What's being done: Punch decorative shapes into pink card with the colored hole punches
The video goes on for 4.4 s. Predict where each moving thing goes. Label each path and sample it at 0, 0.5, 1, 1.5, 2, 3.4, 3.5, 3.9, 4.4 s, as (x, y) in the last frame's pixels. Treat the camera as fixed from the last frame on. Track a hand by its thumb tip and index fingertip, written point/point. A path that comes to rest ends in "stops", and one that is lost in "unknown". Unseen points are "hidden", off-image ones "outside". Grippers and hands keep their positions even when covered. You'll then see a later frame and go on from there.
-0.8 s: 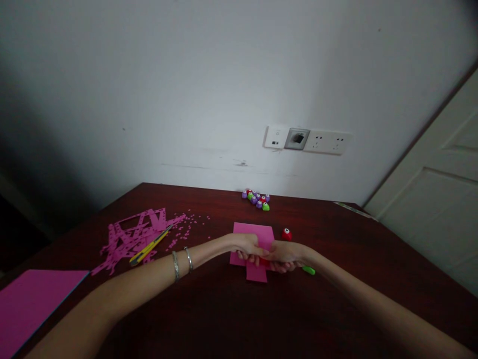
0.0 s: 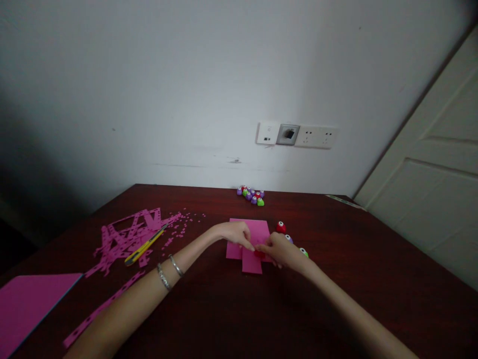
red hole punch: (260, 253) (259, 252) (261, 251) (260, 246) (262, 240) (290, 231) (293, 238) (295, 262) (293, 266)
small pink card strip: (252, 253) (253, 255) (253, 254) (251, 248) (253, 242) stops
left hand: (257, 252)/(248, 251) (251, 255)/(247, 247) (251, 256)/(247, 248) (245, 226)/(240, 230) (251, 234)/(243, 239) (248, 235)/(241, 240) (247, 235)/(241, 240) (247, 235)/(239, 239) (247, 238)/(243, 234)
right hand: (257, 246)/(269, 260) (262, 256)/(260, 254) (264, 255)/(263, 254) (262, 251)/(261, 250) (265, 246)/(262, 242) (289, 237)/(290, 234) (294, 243)/(296, 243) (300, 270)/(301, 269) (298, 275)/(297, 270)

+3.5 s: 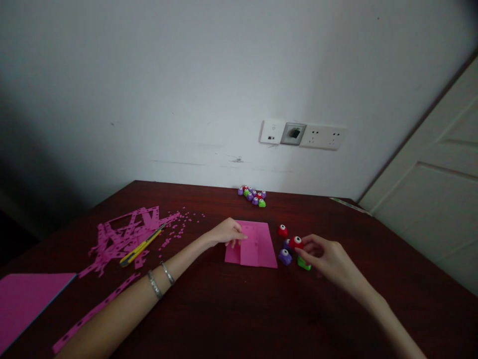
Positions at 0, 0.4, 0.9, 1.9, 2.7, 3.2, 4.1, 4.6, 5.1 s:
red hole punch: (296, 243) (296, 268) (294, 272) stops
purple hole punch: (240, 191) (240, 191) (240, 191) (240, 191) (240, 192) (240, 191) (253, 220) (258, 238) (261, 241)
left hand: (247, 238)/(241, 243) (247, 238)/(239, 241) (246, 241)/(242, 237) (244, 239)/(247, 227) (240, 197)/(238, 193) (241, 196)/(239, 196) (252, 226)/(251, 220) (256, 244)/(254, 237) (254, 246)/(255, 239)
right hand: (297, 250)/(299, 249) (301, 278)/(303, 277) (299, 283)/(299, 277) (260, 281)/(252, 268) (263, 278)/(256, 278) (264, 277)/(255, 278) (266, 271)/(261, 275) (264, 242)/(263, 239) (257, 241)/(258, 247)

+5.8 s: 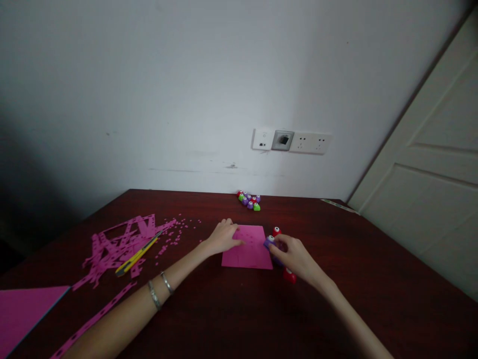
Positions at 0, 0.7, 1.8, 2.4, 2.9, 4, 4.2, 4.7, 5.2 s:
purple hole punch: (270, 243) (267, 245) (265, 242) (264, 243) (260, 248) (255, 252) stops
left hand: (245, 244)/(239, 230) (242, 247)/(240, 235) (244, 233)/(242, 233) (244, 234)/(243, 235) (243, 235)/(241, 236) (244, 241)/(245, 230) (243, 264)/(252, 241) (247, 272)/(250, 242) (250, 269)/(251, 238)
right hand: (270, 244)/(273, 251) (269, 252)/(266, 250) (267, 249)/(264, 245) (266, 251)/(263, 248) (263, 253)/(259, 249) (260, 257)/(257, 255) (261, 258)/(257, 256) (262, 258)/(257, 256) (263, 254)/(261, 250)

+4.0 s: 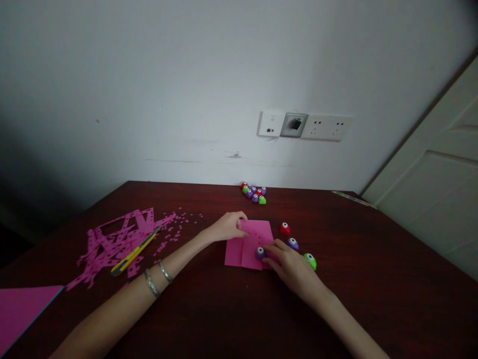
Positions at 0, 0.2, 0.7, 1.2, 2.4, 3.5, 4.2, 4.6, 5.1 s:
left hand: (249, 238)/(249, 226) (247, 264)/(257, 238) (251, 273)/(254, 239) (256, 271)/(255, 235) (269, 255)/(254, 258) (255, 267)/(245, 258) (268, 255)/(253, 262) stops
right hand: (267, 257)/(262, 254) (268, 257)/(262, 255) (268, 258)/(262, 255) (269, 253)/(267, 249) (258, 252)/(271, 259) (256, 249)/(274, 266) (258, 251)/(273, 264) stops

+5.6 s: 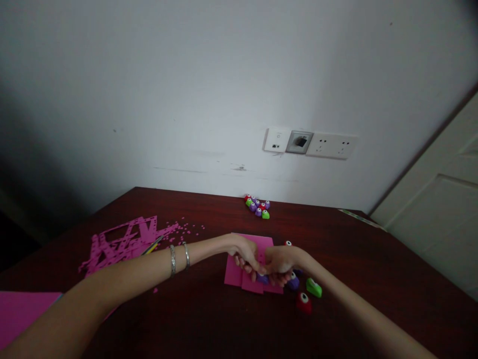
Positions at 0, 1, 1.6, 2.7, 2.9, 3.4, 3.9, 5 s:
left hand: (270, 280)/(252, 281) (270, 280)/(253, 281) (259, 270)/(248, 259) (251, 282)/(249, 265) (251, 281)/(249, 264) (252, 276)/(248, 265) (269, 276)/(252, 278) (257, 277)/(255, 280)
right hand: (261, 273)/(276, 285) (263, 272)/(275, 283) (260, 270)/(275, 284) (265, 282)/(262, 273) (266, 281)/(262, 274) (266, 279)/(265, 273) (266, 270)/(280, 286) (258, 275)/(277, 278)

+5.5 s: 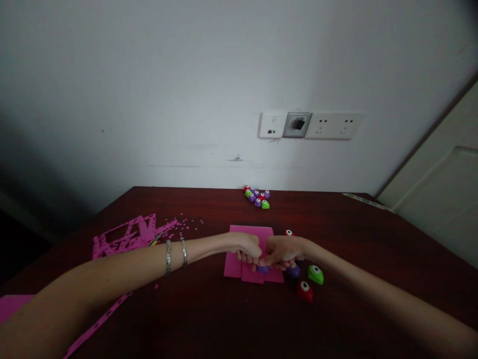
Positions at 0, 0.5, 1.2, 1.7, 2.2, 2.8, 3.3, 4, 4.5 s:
purple hole punch: (264, 267) (264, 268) (262, 264) (261, 265) (263, 263) (289, 238) (312, 246) (311, 254) (311, 255)
left hand: (256, 267)/(255, 272) (260, 268)/(255, 268) (257, 260)/(246, 255) (254, 279)/(259, 249) (254, 273)/(260, 246) (253, 272)/(258, 246) (253, 272)/(258, 246) (251, 261)/(256, 244) (247, 249)/(249, 239)
right hand: (256, 267)/(277, 269) (263, 266)/(274, 270) (270, 272)/(265, 264) (268, 272)/(264, 264) (269, 269)/(266, 264) (294, 244)/(293, 241) (315, 253)/(316, 251) (310, 246)/(306, 247) (272, 287)/(264, 293)

